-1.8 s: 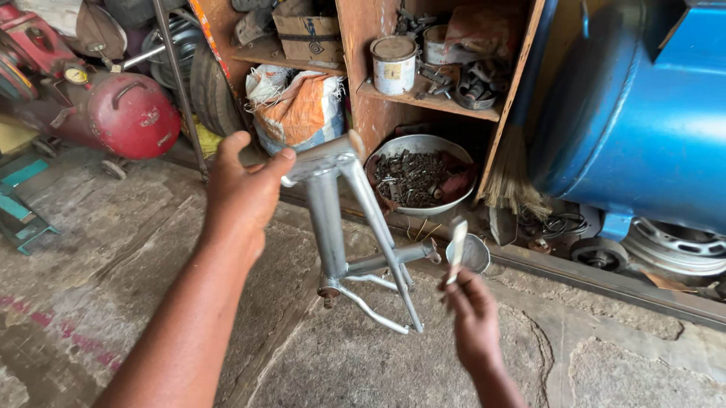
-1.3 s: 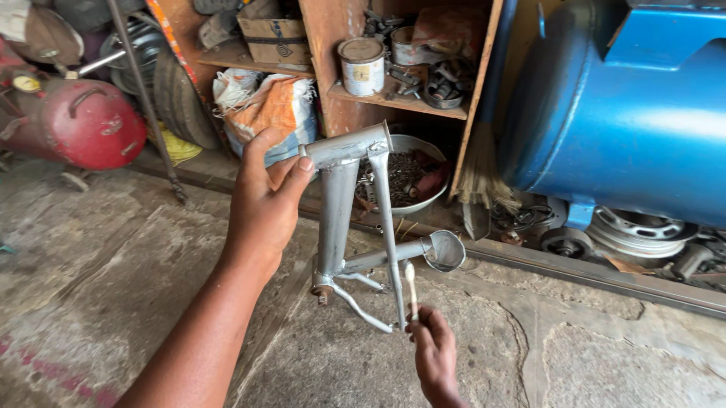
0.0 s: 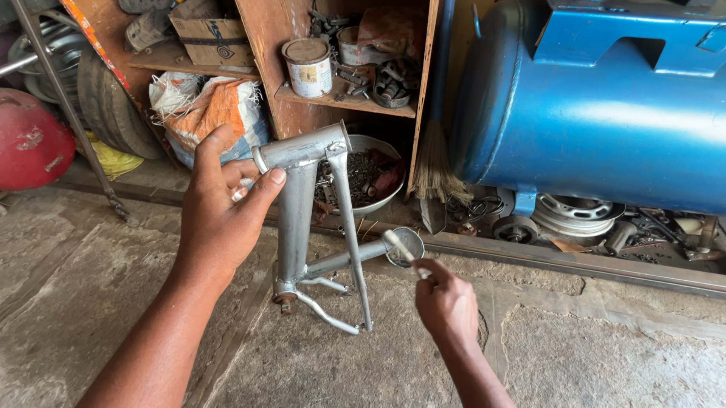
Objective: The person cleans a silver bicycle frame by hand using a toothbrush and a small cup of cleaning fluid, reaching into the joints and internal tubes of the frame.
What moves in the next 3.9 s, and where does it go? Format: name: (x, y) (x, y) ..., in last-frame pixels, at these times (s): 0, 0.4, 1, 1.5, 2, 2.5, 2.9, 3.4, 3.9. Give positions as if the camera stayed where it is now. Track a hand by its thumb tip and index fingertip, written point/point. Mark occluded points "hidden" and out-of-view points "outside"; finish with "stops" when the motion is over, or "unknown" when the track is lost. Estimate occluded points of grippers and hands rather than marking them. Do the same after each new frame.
silver bicycle frame: (312, 224) (309, 223) (282, 220) (289, 225) (289, 214) (273, 208) (267, 215) (275, 211) (293, 202)
white toothbrush: (407, 254) (416, 250) (407, 265) (386, 247) (378, 243) (365, 247) (373, 228) (427, 248) hidden
left hand: (279, 176)/(231, 130) (269, 175)/(221, 132) (275, 169)/(176, 120) (298, 145)/(186, 109) (281, 127)/(197, 98) (256, 124)/(178, 100) (251, 128)/(169, 109) (281, 124)/(195, 92) (287, 123)/(197, 82)
right hand: (434, 279)/(419, 264) (432, 279)/(425, 267) (419, 284)/(417, 274) (413, 242)/(408, 237) (400, 241)/(401, 236) (398, 223)/(411, 208) (401, 209)/(401, 208) (441, 240)/(431, 241) (427, 262)/(429, 265)

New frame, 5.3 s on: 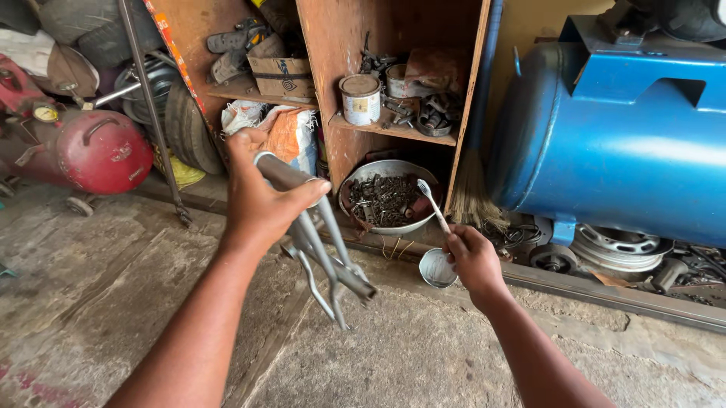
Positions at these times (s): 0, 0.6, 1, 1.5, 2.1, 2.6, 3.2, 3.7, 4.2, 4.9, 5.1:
silver bicycle frame: (312, 236) (245, 268) (239, 268) (248, 247) (250, 244) (250, 243) (254, 238) (273, 229) (270, 228) (262, 231) (265, 232)
white toothbrush: (434, 207) (357, 253) (337, 289) (326, 290) (333, 293) (338, 284) (342, 271) (349, 261) (352, 270) (340, 280) (352, 264)
left hand: (321, 184)/(260, 137) (210, 288)/(148, 205) (190, 287)/(154, 205) (203, 260)/(178, 175) (205, 255)/(182, 174) (212, 250)/(189, 171) (222, 232)/(187, 161) (254, 200)/(190, 145) (251, 196)/(190, 145) (242, 189)/(187, 159) (239, 194)/(179, 160)
right hand: (450, 236)/(444, 234) (373, 281)/(370, 273) (350, 307)/(349, 304) (344, 299)/(341, 289) (348, 299)/(345, 292) (353, 292)/(349, 286) (358, 278)/(352, 272) (362, 262)/(355, 262) (369, 272)/(364, 273) (336, 289)/(337, 285) (350, 283)/(350, 281)

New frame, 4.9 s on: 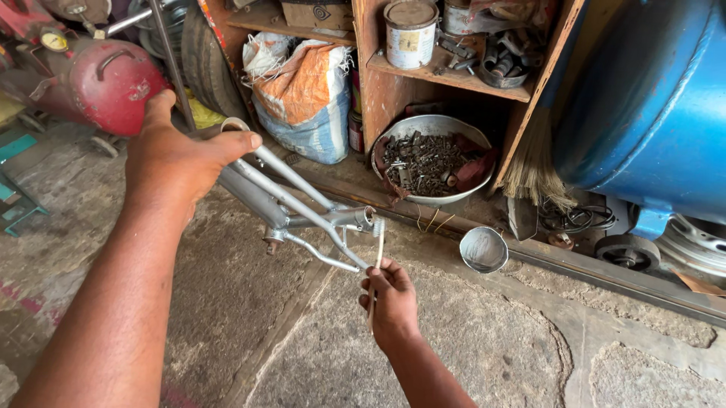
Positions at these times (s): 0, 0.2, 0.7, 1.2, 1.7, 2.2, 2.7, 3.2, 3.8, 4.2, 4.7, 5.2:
silver bicycle frame: (284, 202) (288, 202) (285, 204) (274, 197) (260, 214) (267, 207) (302, 192) (317, 188) (322, 190) (321, 193) (337, 226) (315, 256)
white toothbrush: (378, 261) (395, 243) (387, 228) (385, 244) (373, 258) (384, 270) (395, 275) (407, 273) (405, 272) (416, 276) (445, 102) (409, 100)
left hand: (256, 143)/(184, 96) (253, 149)/(175, 97) (239, 156)/(160, 102) (231, 168)/(168, 99) (190, 201)/(144, 120) (206, 196)/(162, 107) (269, 161)/(213, 73) (287, 161)/(236, 69) (290, 168)/(244, 74) (295, 172)/(251, 75) (329, 224)/(273, 88) (294, 294)/(257, 115)
right hand: (372, 272)/(374, 267) (390, 267)/(391, 263) (389, 253)/(390, 246) (395, 266)/(396, 257) (385, 286)/(384, 278) (396, 289)/(395, 282) (404, 283)/(398, 280) (421, 284)/(414, 279) (421, 286)/(415, 280) (437, 290)/(432, 281) (478, 144)/(476, 122) (452, 151)/(440, 111)

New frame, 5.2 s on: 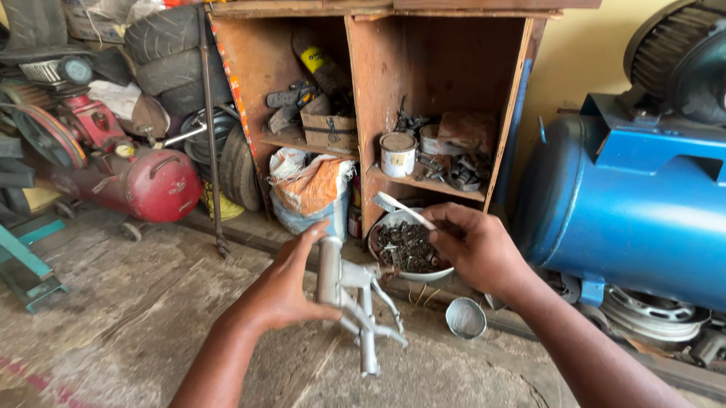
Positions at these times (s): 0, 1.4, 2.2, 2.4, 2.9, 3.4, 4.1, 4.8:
silver bicycle frame: (354, 297) (368, 296) (387, 280) (381, 287) (385, 285) (382, 293) (370, 289) (359, 271)
white toothbrush: (408, 212) (448, 225) (478, 336) (479, 345) (477, 346) (498, 235) (463, 267) (426, 312)
left hand: (340, 321)/(325, 215) (346, 321)/(318, 206) (353, 314)/(331, 214) (351, 311)/(331, 217) (346, 316)/(331, 216) (337, 304)/(312, 231) (328, 287)/(307, 257) (308, 264)/(295, 279)
right hand: (430, 236)/(423, 217) (468, 248)/(465, 238) (494, 342)/(485, 340) (493, 346)/(489, 348) (493, 351)/(490, 352) (516, 260)/(511, 251) (465, 298)/(464, 293) (441, 314)/(442, 313)

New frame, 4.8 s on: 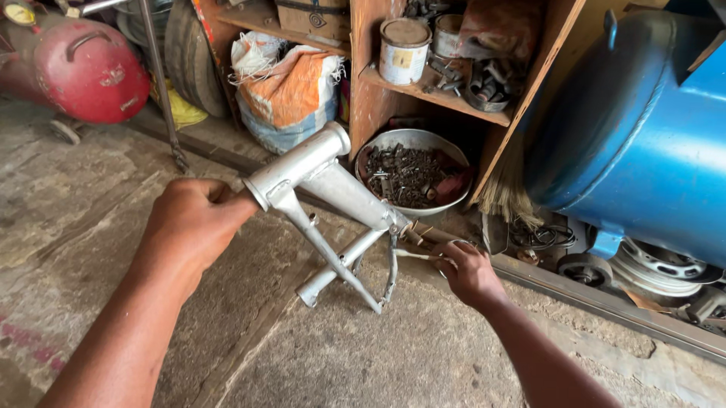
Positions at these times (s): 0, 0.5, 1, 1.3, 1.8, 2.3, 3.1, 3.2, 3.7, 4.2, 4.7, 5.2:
silver bicycle frame: (331, 215) (329, 216) (338, 210) (339, 206) (341, 208) (346, 211) (346, 209) (346, 209) (349, 213) (344, 205) (345, 203) (358, 213)
white toothbrush: (417, 256) (439, 233) (416, 253) (414, 248) (417, 260) (422, 268) (403, 262) (400, 267) (448, 277) (464, 274) (463, 276) (523, 173)
left hand: (254, 205)/(236, 226) (250, 207)/(231, 228) (260, 189)/(251, 197) (268, 185)/(257, 197) (265, 190)/(260, 196) (268, 192)/(260, 205) (268, 193)/(264, 204) (267, 193)/(263, 204) (266, 194)/(265, 205) (270, 183)/(272, 190) (276, 188)/(279, 193) (277, 189)/(275, 199)
right hand: (435, 261)/(436, 258) (463, 248)/(459, 247) (432, 260)/(435, 257) (432, 255)/(435, 253) (434, 258)/(433, 260) (419, 286)/(423, 271) (394, 286)/(407, 268) (397, 296)/(408, 277) (439, 302)/(439, 295) (479, 290)/(471, 280) (475, 281)/(472, 285) (529, 214)/(527, 211)

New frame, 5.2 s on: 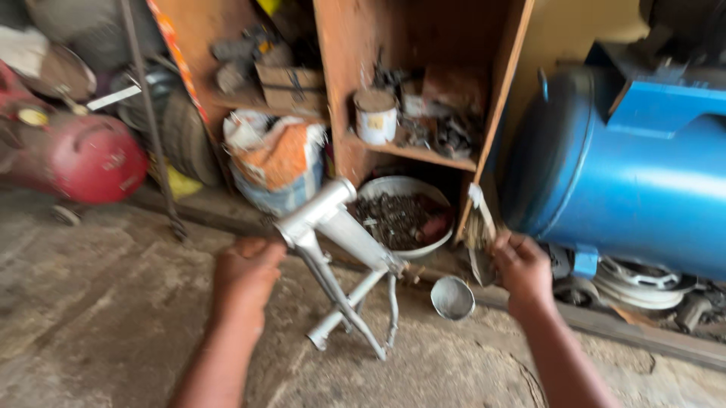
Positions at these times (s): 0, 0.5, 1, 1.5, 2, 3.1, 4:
silver bicycle frame: (349, 258) (327, 275) stops
white toothbrush: (484, 212) (388, 103) (297, 233) (311, 244) (295, 247) (332, 204) (350, 240)
left hand: (280, 245)/(278, 253) (270, 241)/(263, 263) (274, 246)/(263, 269) (272, 245)/(262, 268) (271, 248)/(261, 267) (272, 252)/(260, 268) (274, 246)/(261, 262)
right hand: (495, 246)/(494, 243) (423, 169)/(414, 145) (349, 266)/(327, 232) (359, 266)/(343, 244) (354, 268)/(325, 249) (383, 235)/(359, 217) (367, 277)/(358, 259)

